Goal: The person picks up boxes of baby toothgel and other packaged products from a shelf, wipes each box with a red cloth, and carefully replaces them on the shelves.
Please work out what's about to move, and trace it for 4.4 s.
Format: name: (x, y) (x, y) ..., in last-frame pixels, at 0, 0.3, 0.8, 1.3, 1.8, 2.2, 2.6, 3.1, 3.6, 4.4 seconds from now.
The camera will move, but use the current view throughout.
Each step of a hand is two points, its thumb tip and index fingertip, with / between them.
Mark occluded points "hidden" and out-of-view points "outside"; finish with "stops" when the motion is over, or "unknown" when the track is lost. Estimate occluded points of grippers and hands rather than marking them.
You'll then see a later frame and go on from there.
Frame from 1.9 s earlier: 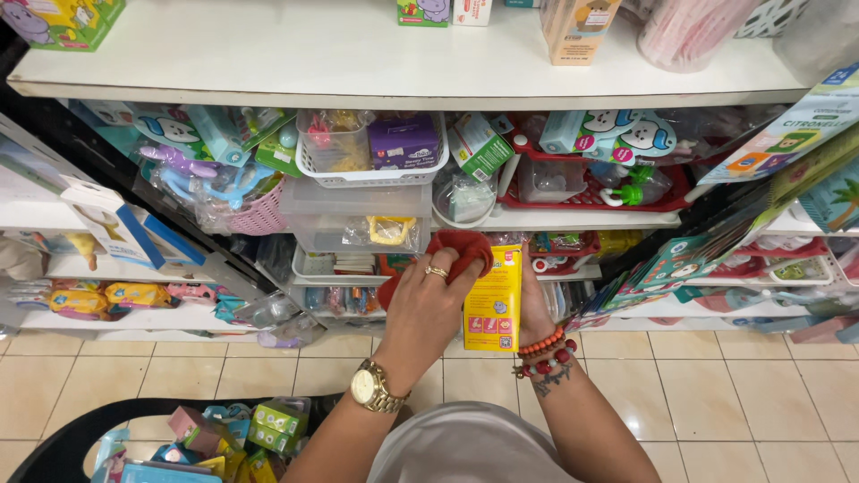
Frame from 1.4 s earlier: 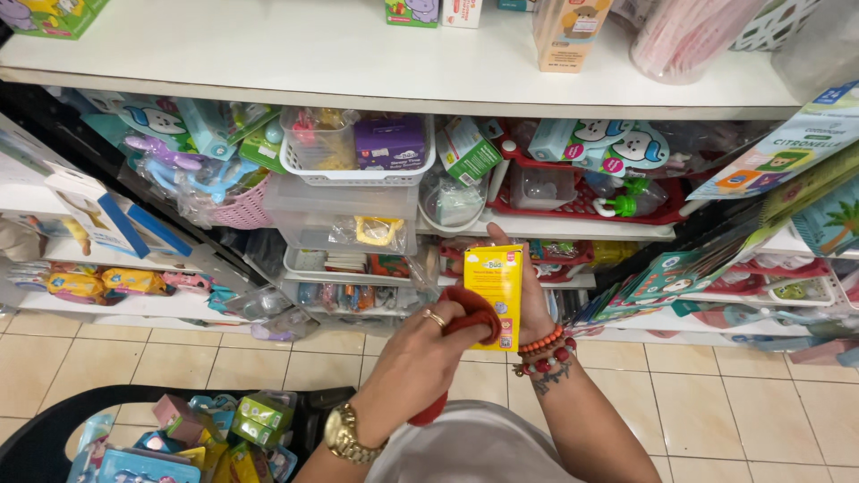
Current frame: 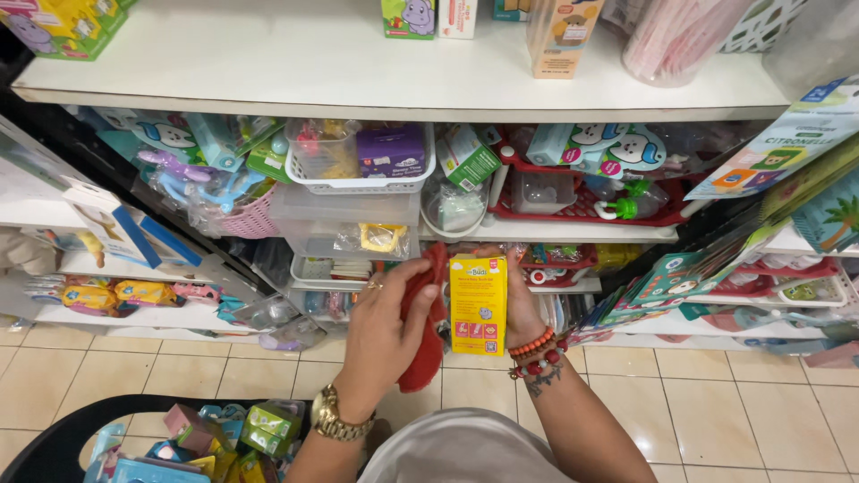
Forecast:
yellow baby toothgel box: (478, 306) (468, 309) (463, 312) (456, 294) (456, 302) (460, 294) (458, 288) (456, 289) (452, 301) (447, 303)
red cloth: (424, 315) (437, 264) (445, 294) (439, 324) (419, 262) (424, 310) (417, 319) (429, 322) (410, 264) (400, 277)
left hand: (432, 291)/(429, 262) (453, 290)/(466, 278) (454, 314)/(468, 305) (442, 355)/(470, 335) (423, 290)/(443, 266) (424, 341)/(453, 319) (412, 353)/(438, 341) (431, 350)/(448, 344) (424, 277)/(432, 264) (408, 264)/(410, 251)
right hand: (513, 249)/(475, 256) (492, 258)/(452, 266) (493, 253)/(457, 257) (489, 252)/(458, 256) (490, 252)/(456, 255) (491, 247)/(455, 253) (491, 240)/(444, 245) (485, 243)/(443, 245) (486, 249)/(450, 249) (478, 251)/(445, 250)

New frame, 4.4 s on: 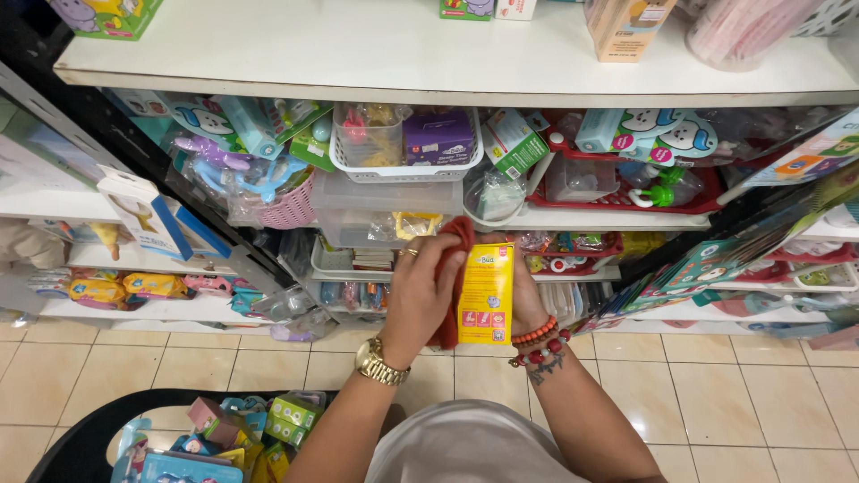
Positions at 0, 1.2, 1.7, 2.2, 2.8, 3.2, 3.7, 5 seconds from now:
yellow baby toothgel box: (486, 294) (488, 289) (476, 289) (466, 284) (462, 283) (456, 277) (469, 280) (465, 273)
red cloth: (451, 268) (444, 270) (440, 355) (426, 332) (426, 329) (422, 321) stops
left hand: (459, 256)/(461, 242) (459, 287)/(464, 266) (484, 334)/(463, 290) (468, 321)/(443, 276) (466, 317)/(439, 272) (462, 309)/(433, 269) (470, 308)/(441, 264) (471, 309)/(446, 265)
right hand: (517, 242)/(483, 241) (521, 240)/(487, 238) (523, 242)/(500, 221) (498, 271)/(492, 261) (493, 273)/(484, 265) (491, 268)/(489, 252) (501, 277)/(504, 255) (494, 261)/(497, 252)

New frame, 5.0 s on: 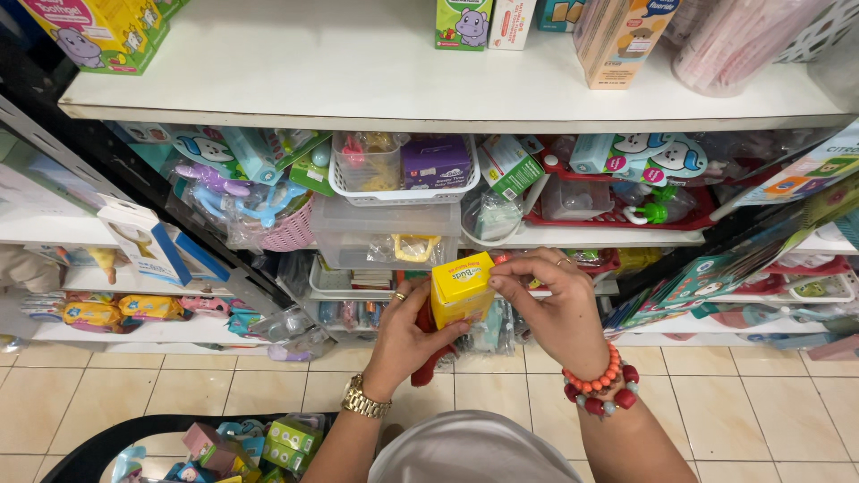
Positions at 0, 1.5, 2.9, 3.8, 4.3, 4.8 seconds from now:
yellow baby toothgel box: (462, 291) (459, 278) (491, 284) (500, 286) (481, 299) (483, 291)
red cloth: (427, 338) (434, 337) (475, 328) (462, 337) (473, 313) (471, 316)
left hand: (468, 326)/(443, 282) (468, 316)/(436, 280) (487, 352)/(501, 340) (450, 360)/(475, 346) (473, 327)/(507, 305) (489, 340)/(508, 331)
right hand: (490, 279)/(493, 270) (456, 305)/(474, 263) (546, 258)/(494, 239) (524, 261)/(509, 240) (514, 257)/(483, 254) (516, 258)/(482, 251)

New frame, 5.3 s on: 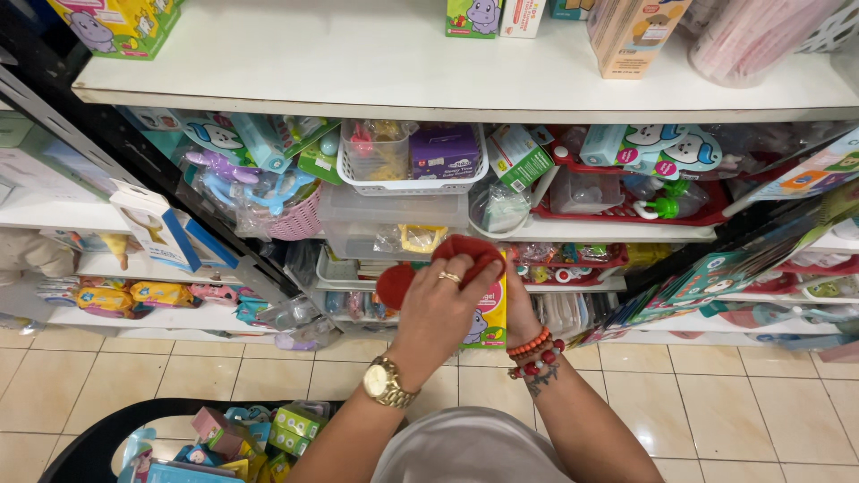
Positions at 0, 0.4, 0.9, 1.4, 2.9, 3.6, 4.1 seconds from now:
yellow baby toothgel box: (487, 301) (488, 295) (498, 285) (490, 281) (483, 268) (493, 267) (495, 268)
red cloth: (450, 263) (434, 267) (470, 314) (477, 298) stops
left hand: (473, 281)/(494, 268) (457, 276)/(475, 263) (473, 334)/(507, 321) (490, 322)/(520, 303) (486, 327)/(514, 320) (481, 328)/(499, 317) (495, 329)/(508, 322)
right hand: (505, 258)/(468, 259) (518, 254)/(484, 248) (526, 247)/(496, 238) (524, 245)/(481, 244) (514, 246)/(460, 255) (517, 245)/(475, 256) (519, 243)/(480, 256)

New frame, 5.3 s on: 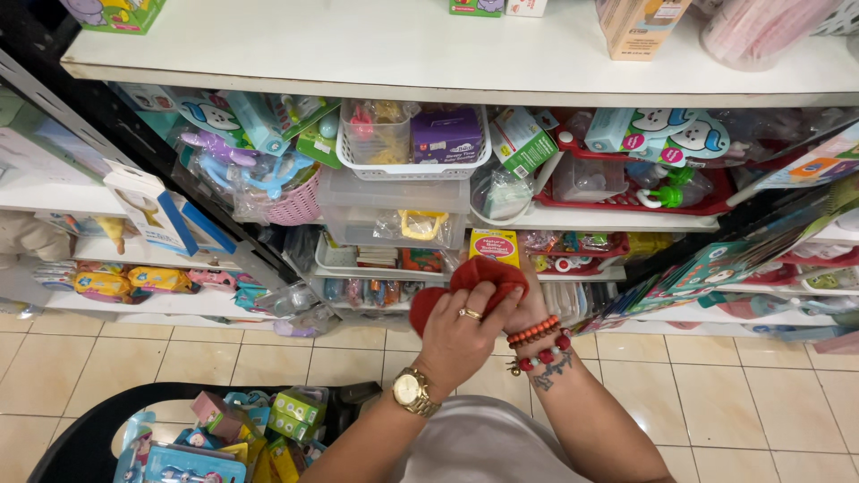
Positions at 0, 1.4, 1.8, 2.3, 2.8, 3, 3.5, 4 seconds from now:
yellow baby toothgel box: (494, 255) (485, 290) (491, 282) (491, 292) (492, 295) (491, 291) (492, 298) (491, 298)
red cloth: (472, 286) (461, 274) (469, 306) (470, 280) (466, 281) (448, 277) (457, 260) (459, 261)
left hand: (490, 306)/(514, 294) (467, 290)/(485, 274) (474, 326)/(492, 314) (474, 300)/(491, 287) (469, 297)/(489, 288) (451, 266)/(469, 248) (471, 283)/(497, 259) (479, 280)/(499, 261)
right hand: (519, 229)/(476, 250) (511, 245)/(480, 237) (520, 239)/(485, 234) (515, 236)/(456, 248) (510, 244)/(462, 248) (524, 244)/(490, 241) (549, 251)/(495, 230) (553, 249)/(493, 228)

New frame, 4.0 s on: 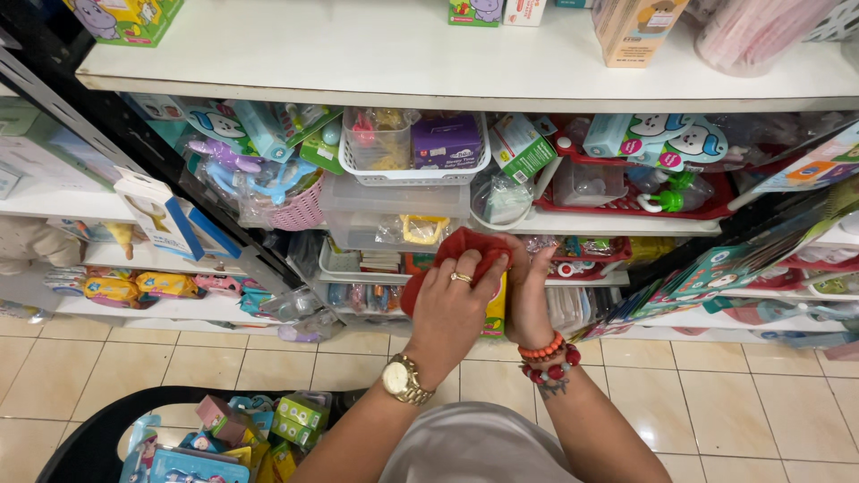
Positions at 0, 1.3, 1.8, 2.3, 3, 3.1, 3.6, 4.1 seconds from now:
yellow baby toothgel box: (494, 298) (485, 278) (490, 254) (503, 16) outside outside outside outside
red cloth: (462, 260) (445, 271) (450, 303) (455, 292) (436, 288) (431, 287) (403, 283) (379, 286)
yellow baby toothgel box: (114, 20) (114, 20) (114, 20) (114, 20) (114, 20) (114, 20) (114, 20) outside
left hand: (481, 279)/(501, 260) (456, 285)/(474, 278) (446, 329)/(481, 310) (453, 313)/(470, 300) (447, 295)/(425, 306) (444, 297)/(425, 307) (408, 301)/(415, 286) (389, 290)/(372, 304)
right hand: (554, 248)/(495, 229) (524, 231)/(495, 230) (520, 224)/(509, 211) (507, 37)/outside outside outside outside outside

